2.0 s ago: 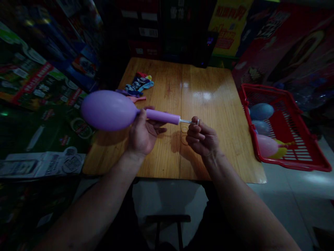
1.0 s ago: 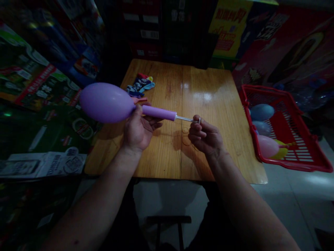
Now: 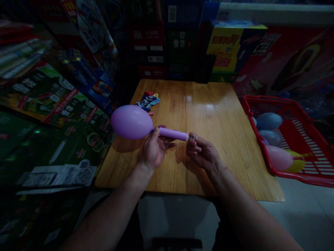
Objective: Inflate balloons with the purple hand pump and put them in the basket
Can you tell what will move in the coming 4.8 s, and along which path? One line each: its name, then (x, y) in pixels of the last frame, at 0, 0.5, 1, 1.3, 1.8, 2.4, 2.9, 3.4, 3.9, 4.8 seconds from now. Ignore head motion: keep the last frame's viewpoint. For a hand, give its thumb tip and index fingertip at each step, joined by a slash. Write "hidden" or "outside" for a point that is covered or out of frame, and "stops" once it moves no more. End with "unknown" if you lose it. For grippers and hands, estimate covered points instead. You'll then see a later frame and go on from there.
purple balloon: (131, 122) (133, 122) (130, 122) (117, 122) (125, 125) (128, 115) (116, 121) (124, 128) (131, 120) (122, 121)
purple hand pump: (172, 134) (172, 133) (172, 134) (160, 128) (171, 134) (170, 133) (162, 129) (171, 137) (172, 139) (201, 134)
left hand: (157, 126)/(163, 127) (159, 127)/(166, 127) (158, 126)/(164, 127) (149, 124)/(157, 124) (155, 127)/(162, 127) (152, 125)/(160, 126) (150, 126)/(157, 126) (151, 128)/(159, 128) (159, 131)/(164, 131) (147, 130)/(152, 131)
right hand: (193, 137)/(193, 136) (190, 136)/(191, 136) (191, 136)/(192, 136) (196, 134)/(198, 134) (196, 135)/(198, 135) (194, 135)/(194, 135) (195, 135)/(196, 134) (192, 138)/(192, 137) (181, 142)/(180, 145) (204, 142)/(209, 139)

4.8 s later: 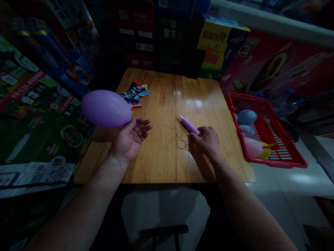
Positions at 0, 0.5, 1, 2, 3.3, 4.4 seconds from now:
purple balloon: (106, 109) (124, 104) (124, 117) outside outside outside
left hand: (136, 121)/(141, 121) (144, 123)/(149, 125) (153, 139)/(160, 141) outside outside outside
right hand: (193, 134)/(197, 132) (191, 130)/(195, 128) (170, 152)/(171, 157) outside outside (181, 139)/(181, 132)

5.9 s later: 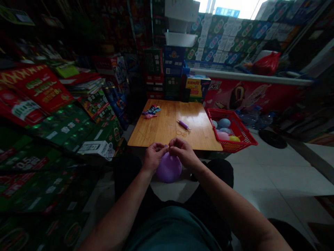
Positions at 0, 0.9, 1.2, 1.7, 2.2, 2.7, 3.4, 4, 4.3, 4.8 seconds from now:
purple balloon: (169, 167) (163, 173) (166, 173) (165, 176) (167, 172) (166, 161) (169, 165) (173, 165) (181, 154) (205, 137)
thin rubber band: (169, 146) (168, 149) (168, 150) (168, 155) (169, 151) (175, 149) (175, 149) hidden hidden hidden
left hand: (171, 148)/(165, 147) (171, 156)/(170, 153) (170, 154)/(167, 152) (166, 156)/(164, 154) (169, 153)/(167, 152) (174, 152)/(177, 149) (175, 152)/(174, 152) (184, 148)/(181, 148) (195, 137)/(192, 138) (219, 122)/(219, 122)
right hand: (168, 149)/(170, 146) (166, 152)/(168, 155) (168, 153)/(171, 155) (170, 158)/(172, 161) (172, 156)/(174, 156) (172, 148)/(175, 149) (173, 150)/(176, 153) (182, 146)/(181, 148) (190, 143)/(190, 138) (219, 124)/(218, 123)

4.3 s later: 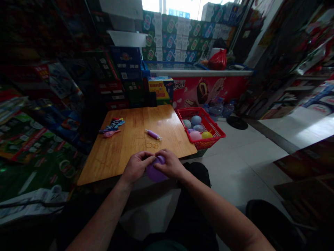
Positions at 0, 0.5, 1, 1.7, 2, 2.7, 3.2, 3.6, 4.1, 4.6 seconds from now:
purple balloon: (157, 169) (180, 141) (192, 126) stops
left hand: (156, 157)/(155, 157) (184, 127)/(185, 127) (194, 121)/(192, 117) (176, 117)/(176, 116) (158, 110)/(156, 110) (153, 105)/(149, 105) (153, 105)/(150, 106) (154, 105)/(151, 106) (153, 105)/(150, 106) (149, 110)/(148, 110)
right hand: (154, 164)/(154, 158) (185, 129)/(184, 128) (200, 119)/(200, 119) (180, 120)/(179, 120) (165, 132)/(164, 132) (165, 134)/(165, 134) (168, 136)/(166, 135) (167, 136)/(165, 135) (164, 135)/(163, 135) (160, 135)/(159, 136)

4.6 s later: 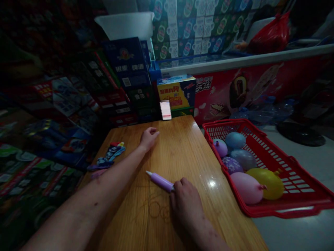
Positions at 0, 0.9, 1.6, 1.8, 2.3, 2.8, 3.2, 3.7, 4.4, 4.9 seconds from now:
purple hand pump: (162, 183) (158, 174) (160, 172) (159, 172) (157, 172) (143, 177) (136, 181) (133, 192) (132, 196) (131, 194)
pink balloon: (97, 174) hidden (147, 197) (146, 198) (143, 185) (126, 182) (119, 178) (105, 180) (109, 180) (113, 179)
right hand: (176, 192)/(175, 193) (163, 188)/(165, 190) (141, 193)/(148, 192) (144, 193)/(150, 193) (137, 190)/(143, 190) (122, 203)/(131, 201) (128, 194)/(136, 199) (130, 206)/(135, 206) (129, 209)/(132, 211) (128, 209)/(133, 204)

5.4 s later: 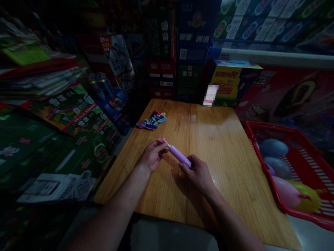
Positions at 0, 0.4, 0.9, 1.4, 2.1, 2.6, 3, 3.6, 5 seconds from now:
purple hand pump: (180, 156) (180, 156) (181, 157) (179, 155) (179, 154) (163, 141) (179, 148) (184, 150) (181, 150)
pink balloon: (162, 142) (164, 141) (165, 143) (161, 139) (162, 142) (142, 138) (149, 141) (151, 140) (154, 142)
left hand: (169, 143)/(165, 141) (170, 144)/(167, 143) (172, 149)/(170, 145) (170, 146)/(166, 143) (168, 144)/(171, 143) (153, 136)/(156, 135) (167, 142)/(170, 139) (170, 142)/(173, 138) (168, 143)/(174, 142)
right hand: (182, 164)/(185, 164) (182, 163)/(184, 167) (183, 164)/(185, 165) (181, 164)/(182, 162) (181, 163)/(183, 159) (201, 149)/(200, 151) (196, 151)/(194, 153) (204, 152)/(200, 154) (200, 151)/(200, 152)

